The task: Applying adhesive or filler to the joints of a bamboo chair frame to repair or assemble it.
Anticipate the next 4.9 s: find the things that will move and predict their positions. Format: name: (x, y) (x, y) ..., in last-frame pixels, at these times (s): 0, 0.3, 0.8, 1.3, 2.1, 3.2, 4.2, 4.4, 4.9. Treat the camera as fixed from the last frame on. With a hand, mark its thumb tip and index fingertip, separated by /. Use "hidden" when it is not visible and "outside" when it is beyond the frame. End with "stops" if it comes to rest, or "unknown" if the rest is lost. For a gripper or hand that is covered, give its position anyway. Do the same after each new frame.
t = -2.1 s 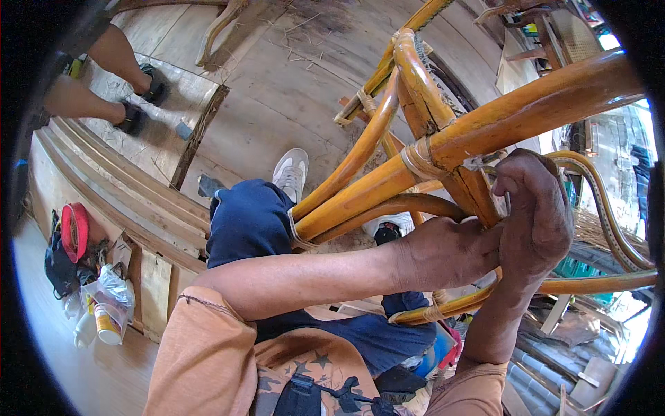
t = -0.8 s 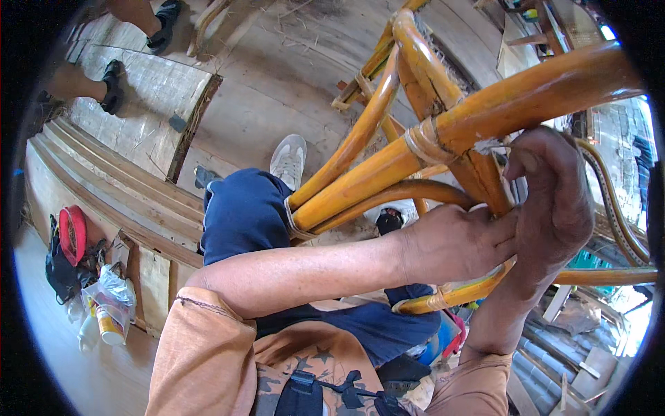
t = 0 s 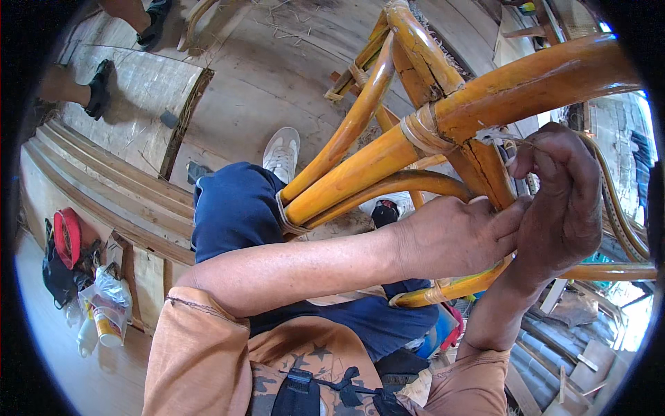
orange bamboo chair frame: (480, 170) (478, 169) (481, 171) (478, 171) (476, 171) (474, 170) (463, 151) stops
thin filler applicator stick: (516, 141) (509, 138) (509, 140) (507, 135) (505, 139) (502, 134) (580, 240) (552, 196) (488, 122)
left hand: (487, 244)/(504, 230) (486, 247)/(504, 228) (481, 243)/(507, 228) (483, 243)/(510, 225) (481, 243)/(506, 228) (479, 242)/(504, 230) (478, 207)/(500, 179) (477, 210)/(496, 185) (481, 219)/(497, 197)
right hand: (521, 168)/(542, 126) (523, 150)/(531, 137) (529, 147)/(533, 138) (532, 153)/(535, 131) (527, 147)/(526, 131) (523, 145)/(525, 130) (585, 259)/(590, 243) (567, 209)/(569, 196) (506, 141)/(501, 123)

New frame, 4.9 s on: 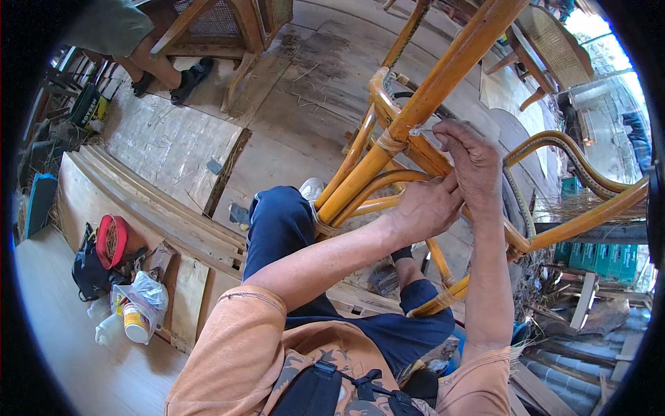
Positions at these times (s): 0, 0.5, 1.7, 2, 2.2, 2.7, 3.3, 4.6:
orange bamboo chair frame: (431, 162) (426, 162) (437, 163) (438, 160) (437, 162) (438, 162) (438, 161) (444, 156)
thin filler applicator stick: (428, 131) (423, 140) (442, 131) (444, 130) (445, 131) (434, 129) stops
left hand: (456, 206)/(462, 187) (455, 210)/(461, 190) (458, 211)/(470, 192) (458, 208)/(473, 189) (460, 209)/(472, 193) (462, 212)/(471, 198) (463, 211)/(475, 194) (414, 137)/(434, 118)
right hand: (443, 139)/(436, 129) (442, 154)/(431, 143) (444, 129)/(442, 125) (448, 128)/(445, 123) (447, 128)/(445, 125) (440, 131)/(437, 123) (441, 136)/(436, 122) (449, 138)/(452, 116)

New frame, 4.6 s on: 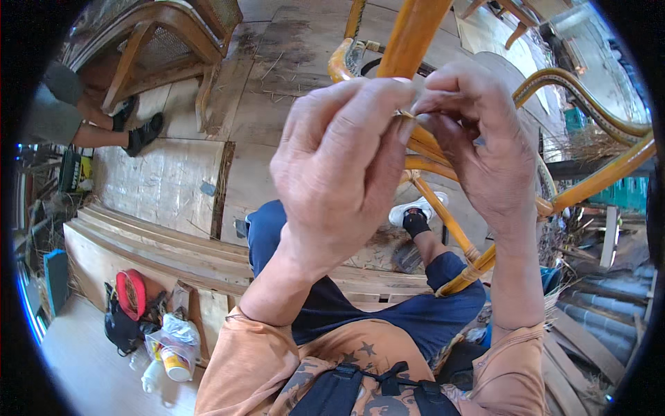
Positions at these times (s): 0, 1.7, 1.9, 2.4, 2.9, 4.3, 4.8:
thin filler applicator stick: (405, 113) (375, 113) (374, 114) (376, 111) (371, 109) (384, 108) (381, 112)
left hand: (385, 126)/(404, 97) (370, 119)/(361, 108) (370, 120)/(364, 112) (369, 112)/(363, 102) (370, 110)/(361, 101) (380, 109)/(372, 106) (368, 106)/(355, 101)
right hand: (434, 113)/(431, 84) (452, 128)/(459, 157) (449, 128)/(459, 156) (448, 132)/(455, 152) (450, 144)/(449, 121) stops

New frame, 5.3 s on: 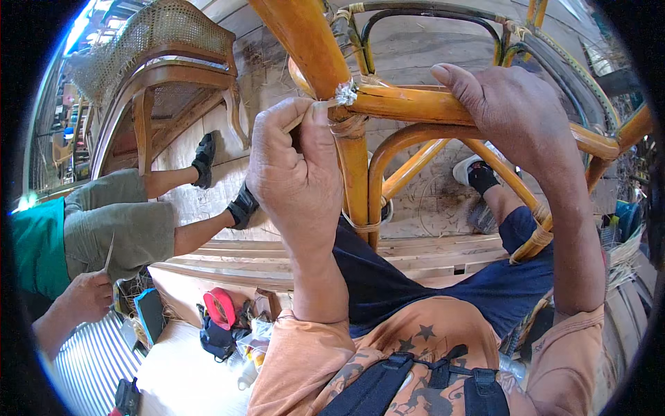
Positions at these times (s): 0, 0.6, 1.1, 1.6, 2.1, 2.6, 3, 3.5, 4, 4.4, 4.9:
orange bamboo chair frame: (436, 107) (437, 108) (436, 105) (438, 107) (434, 107) (508, 129) (508, 129) (502, 127) (494, 112) (530, 119) (533, 118)
thin filler applicator stick: (326, 104) (305, 107) (320, 107) (326, 95) (323, 99) (465, 182) (525, 235) (558, 230) (577, 233) (598, 239) (606, 224)
left hand: (318, 112)/(305, 109) (302, 112)/(286, 115) (316, 109)/(300, 113) (322, 99)/(308, 99) (315, 103)/(304, 105) (391, 212)/(387, 199) (515, 244)/(504, 238) (545, 159)/(544, 136) (526, 131)/(523, 106) (530, 140)/(537, 102) (533, 142)/(529, 94)
right hand: (469, 94)/(442, 65) (459, 94)/(450, 68) (468, 97)/(444, 58) (468, 107)/(441, 57) (466, 100)/(438, 58) (538, 82)/(536, 63) (520, 241)/(520, 224) (562, 227)/(562, 219) (590, 234)/(587, 231) (608, 244)/(608, 243) (614, 236)/(614, 233)

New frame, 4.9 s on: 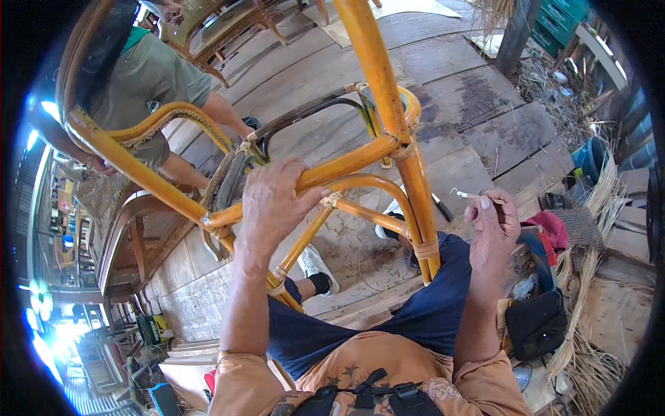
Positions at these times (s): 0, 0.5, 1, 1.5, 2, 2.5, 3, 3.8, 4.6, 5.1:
orange bamboo chair frame: (324, 173) (320, 179) (317, 159) (309, 163) (302, 155) (303, 143) (302, 140) (275, 142) (247, 186) (302, 189)
thin filler applicator stick: (469, 196) (483, 199) (532, 258) hidden hidden hidden hidden hidden hidden hidden
black-handled knife: (442, 208) (442, 208) (442, 208) (442, 208) (442, 208) (442, 208) (442, 208) (442, 208) (437, 209) (480, 159)
left hand: (320, 191)/(304, 162) (330, 195)/(320, 173) (314, 185)/(313, 163) (313, 187)/(308, 167) (309, 184)/(304, 165) (311, 172)/(299, 157) (305, 171)/(302, 152) (283, 174)/(271, 164) (248, 228)/(231, 197) (313, 198)/(299, 180)
right hand: (487, 199)/(489, 195) (497, 209)/(497, 203) (536, 262)/(536, 260) (484, 267)/(488, 265) (493, 266)/(496, 261) (478, 348)/(479, 347) (445, 348)/(447, 349) (463, 340)/(463, 338) (444, 213)/(444, 213) (478, 170)/(474, 174)

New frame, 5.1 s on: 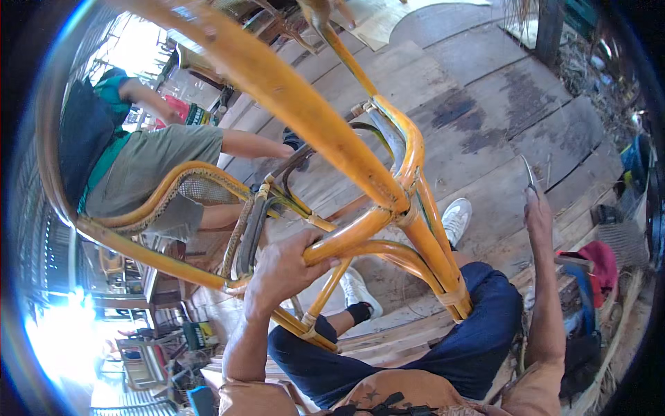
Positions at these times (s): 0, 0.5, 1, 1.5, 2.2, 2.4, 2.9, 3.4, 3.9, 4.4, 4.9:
orange bamboo chair frame: (327, 245) (335, 245) (337, 248) (338, 251) (341, 251) (340, 250) (337, 251) (331, 256) (329, 254) (334, 254) (339, 254)
black-handled knife: (532, 182) (456, 267) (450, 254) (444, 255) (462, 246) (457, 247) (450, 254) (433, 254) (422, 259) (438, 250) (423, 231)
right hand: (530, 195)/(526, 197) (448, 287)/(444, 271) (444, 269)/(435, 265) (437, 268)/(437, 282) (448, 259)/(454, 266) (456, 256)/(446, 253) (450, 266)/(438, 244) (427, 269)/(425, 239) (411, 291)/(409, 261) (433, 266)/(424, 265) (423, 246)/(440, 276)

